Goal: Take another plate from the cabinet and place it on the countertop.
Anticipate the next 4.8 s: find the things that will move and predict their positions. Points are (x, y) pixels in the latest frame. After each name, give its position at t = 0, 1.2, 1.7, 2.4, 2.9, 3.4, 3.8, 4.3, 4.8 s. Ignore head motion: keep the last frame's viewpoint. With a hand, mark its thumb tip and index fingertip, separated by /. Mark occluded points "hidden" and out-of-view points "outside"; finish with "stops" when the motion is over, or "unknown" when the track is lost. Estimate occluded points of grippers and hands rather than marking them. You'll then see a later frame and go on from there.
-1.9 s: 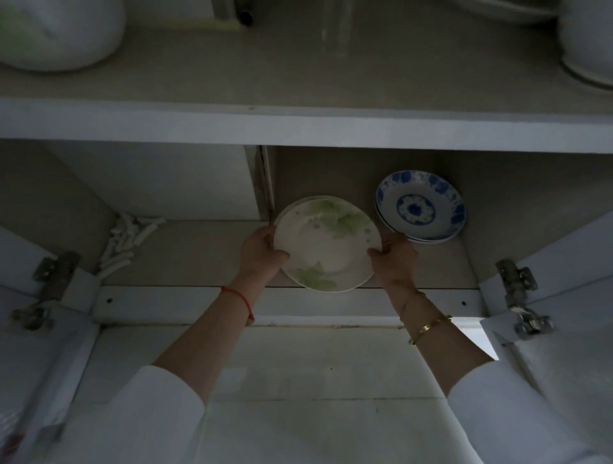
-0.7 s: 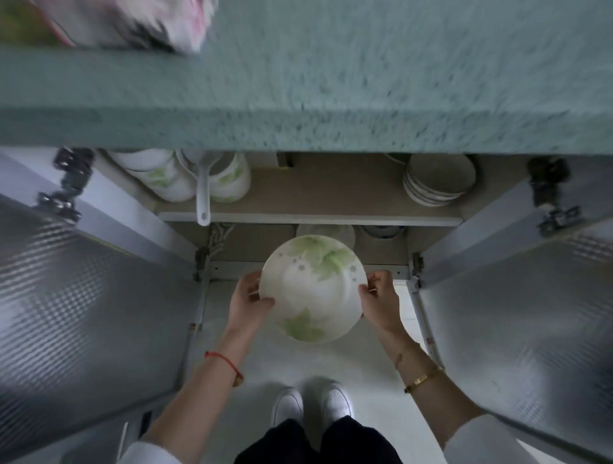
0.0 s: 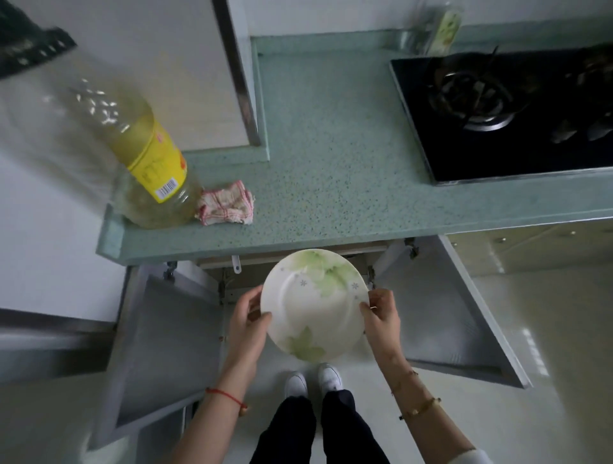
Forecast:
white plate with green leaf pattern: (315, 305) outside outside outside outside outside outside outside outside
left hand: (270, 316)/(265, 288) outside outside outside outside outside outside outside outside
right hand: (364, 305)/(366, 298) outside outside outside outside outside outside outside outside

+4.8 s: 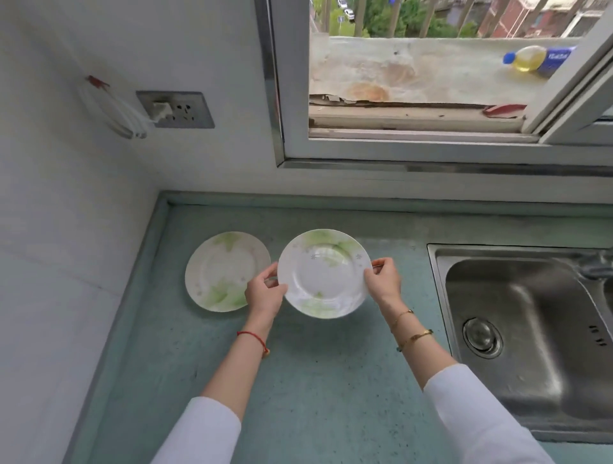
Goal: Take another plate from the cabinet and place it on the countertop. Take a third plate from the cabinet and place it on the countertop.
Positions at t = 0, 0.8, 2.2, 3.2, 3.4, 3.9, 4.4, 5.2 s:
white plate with green leaf pattern: (325, 274) (324, 271) (337, 334) hidden hidden hidden hidden hidden
left hand: (283, 292)/(277, 266) (288, 289)/(292, 265) (219, 414)/(206, 376) unknown
right hand: (369, 272)/(371, 265) (365, 277)/(367, 267) (335, 349)/(324, 335) unknown

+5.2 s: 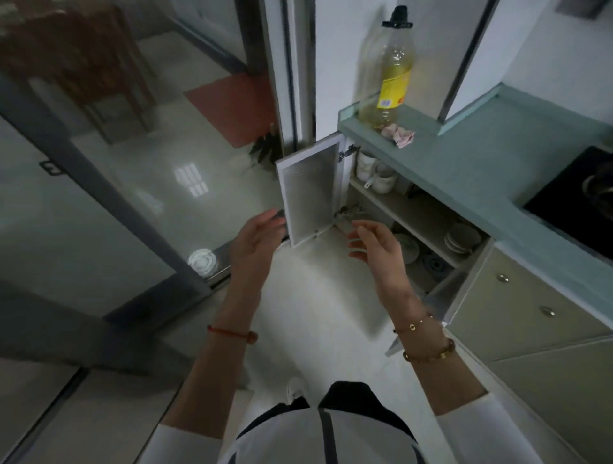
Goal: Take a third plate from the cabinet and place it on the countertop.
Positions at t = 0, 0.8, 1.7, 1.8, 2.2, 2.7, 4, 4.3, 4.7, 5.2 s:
white plate with green leaf pattern: (406, 249) (406, 249) (406, 249) (406, 249) (406, 249) (400, 248) (390, 247) (383, 245) (382, 226) (406, 179)
left hand: (281, 234)/(277, 215) (366, 138)/(369, 128) (381, 200)/(386, 196) (380, 211)/(384, 207) (381, 235)/(386, 231) (391, 239)/(394, 235) (376, 239)/(381, 233) (368, 235)/(373, 228) (365, 217)/(373, 207) (385, 166)/(397, 156)
right hand: (360, 230)/(353, 226) (418, 156)/(415, 154) (402, 220)/(400, 218) (400, 231)/(399, 228) (405, 256)/(405, 255) (413, 260)/(415, 260) (404, 261)/(407, 259) (399, 259)/(402, 258) (400, 243)/(403, 241) (427, 201)/(434, 195)

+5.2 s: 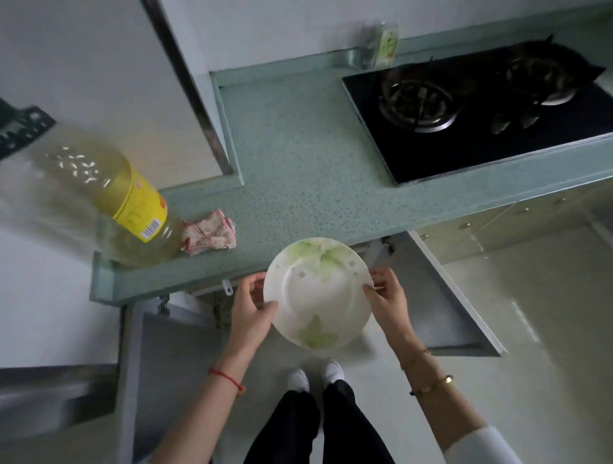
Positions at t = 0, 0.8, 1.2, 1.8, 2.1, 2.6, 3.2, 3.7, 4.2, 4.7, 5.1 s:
white plate with green leaf pattern: (318, 293) (591, 356) outside outside outside outside outside outside outside outside outside
left hand: (274, 306)/(266, 277) (495, 290)/(517, 258) outside outside outside outside outside outside outside outside outside
right hand: (366, 288)/(366, 277) outside outside outside outside outside outside outside outside outside outside

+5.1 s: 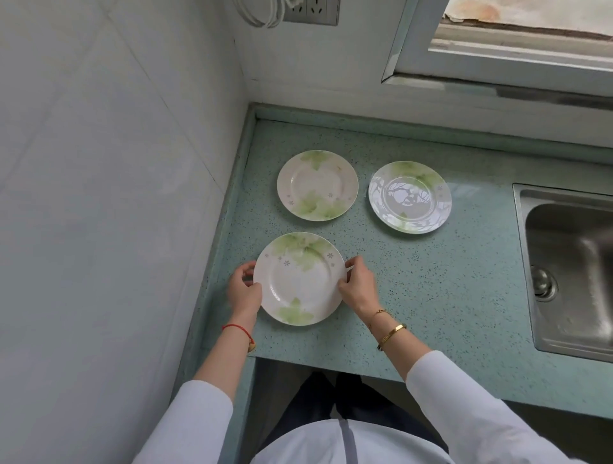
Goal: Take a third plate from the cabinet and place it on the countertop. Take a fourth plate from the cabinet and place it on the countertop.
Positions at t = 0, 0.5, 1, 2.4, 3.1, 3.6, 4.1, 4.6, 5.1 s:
left hand: (255, 290)/(257, 265) (255, 282)/(245, 262) (245, 329)/(233, 308) unknown
right hand: (345, 282)/(346, 268) (350, 273)/(352, 266) (347, 282)/(342, 274) outside unknown

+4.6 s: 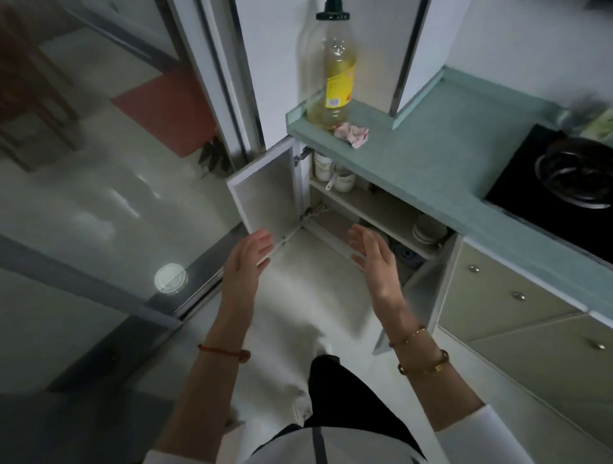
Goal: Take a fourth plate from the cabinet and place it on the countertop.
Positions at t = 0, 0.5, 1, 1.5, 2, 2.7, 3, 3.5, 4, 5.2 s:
white plate with green leaf pattern: (368, 241) (368, 241) (368, 241) (368, 241) (368, 241) (371, 243) (369, 243) (362, 248) (349, 246) (366, 187)
left hand: (258, 243)/(270, 233) (285, 144)/(295, 140) (314, 129)/(323, 131) (334, 179)/(341, 179) (346, 224)/(350, 225) (357, 234)/(358, 234) (355, 237)/(360, 234) (346, 239)/(353, 234) (330, 235)/(338, 228) (339, 164)/(360, 154)
right hand: (367, 233)/(354, 226) (363, 160)/(356, 158) (378, 159)/(372, 155) (374, 207)/(369, 204) (375, 242)/(370, 242) (385, 252)/(387, 253) (382, 254)/(386, 255) (373, 262)/(378, 261) (362, 261)/(368, 259) (380, 221)/(391, 216)

